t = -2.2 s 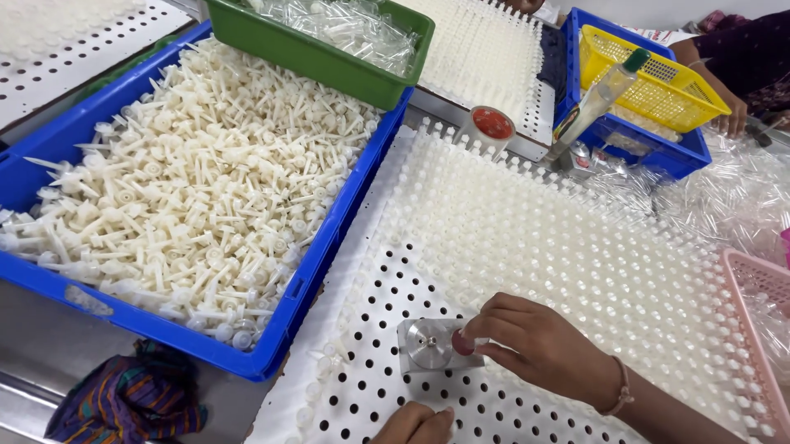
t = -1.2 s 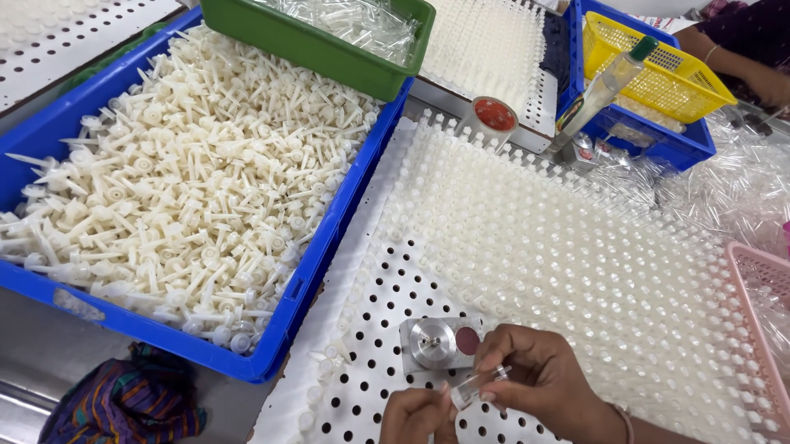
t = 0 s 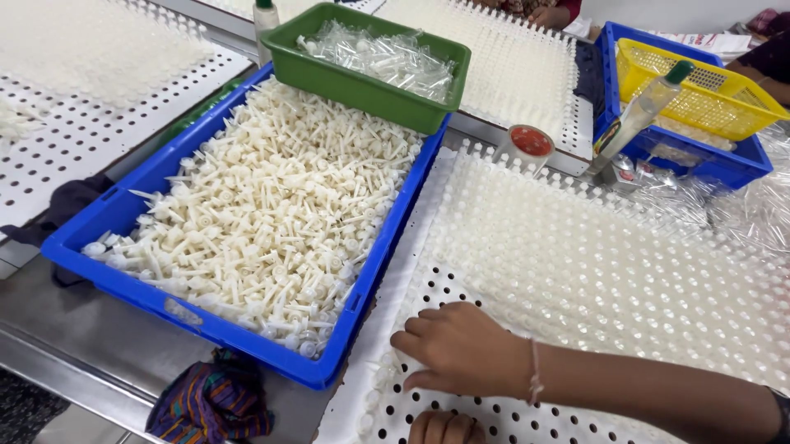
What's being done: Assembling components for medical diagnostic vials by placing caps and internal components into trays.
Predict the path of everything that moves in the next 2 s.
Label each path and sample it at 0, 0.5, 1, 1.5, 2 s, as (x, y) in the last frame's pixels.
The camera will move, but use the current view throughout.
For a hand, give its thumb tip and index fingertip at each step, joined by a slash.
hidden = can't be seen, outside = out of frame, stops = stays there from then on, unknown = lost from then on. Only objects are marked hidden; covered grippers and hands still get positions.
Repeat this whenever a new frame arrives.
left hand: (478, 425)/(472, 428) (471, 418)/(462, 424) (470, 410)/(462, 410) (476, 421)/(466, 431) (474, 417)/(468, 422)
right hand: (409, 386)/(409, 348) (396, 390)/(394, 352) (402, 385)/(393, 356) (421, 362)/(406, 350) (413, 356)/(400, 331)

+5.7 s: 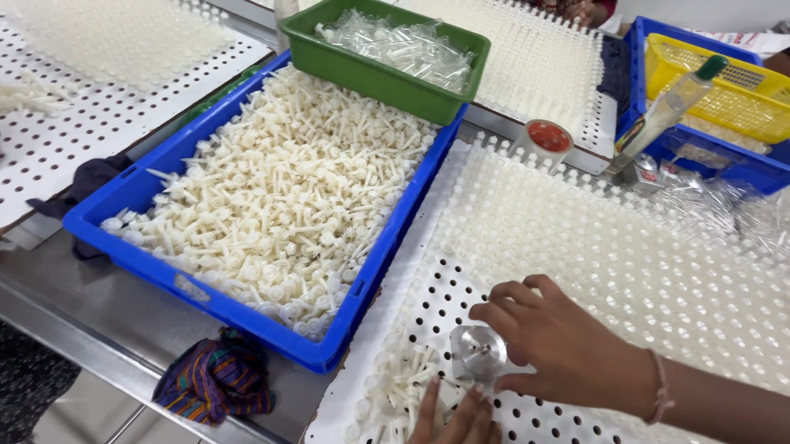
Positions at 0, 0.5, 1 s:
metal jig with red disc: (486, 354) (486, 366) (490, 423)
right hand: (496, 384)/(471, 317) (504, 395)/(475, 327) outside/(494, 382)

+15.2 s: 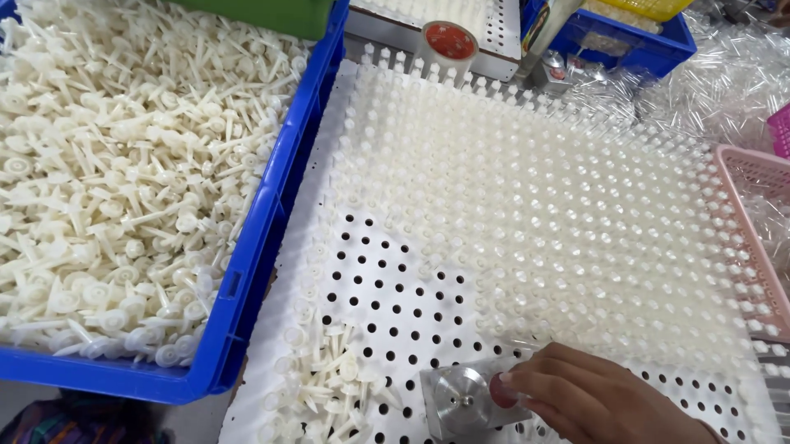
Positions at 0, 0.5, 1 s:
clear plastic vial: (513, 388) (510, 421) (518, 424)
right hand: (529, 413)/(513, 385) (540, 425)/(536, 404) (536, 440)/(540, 421)

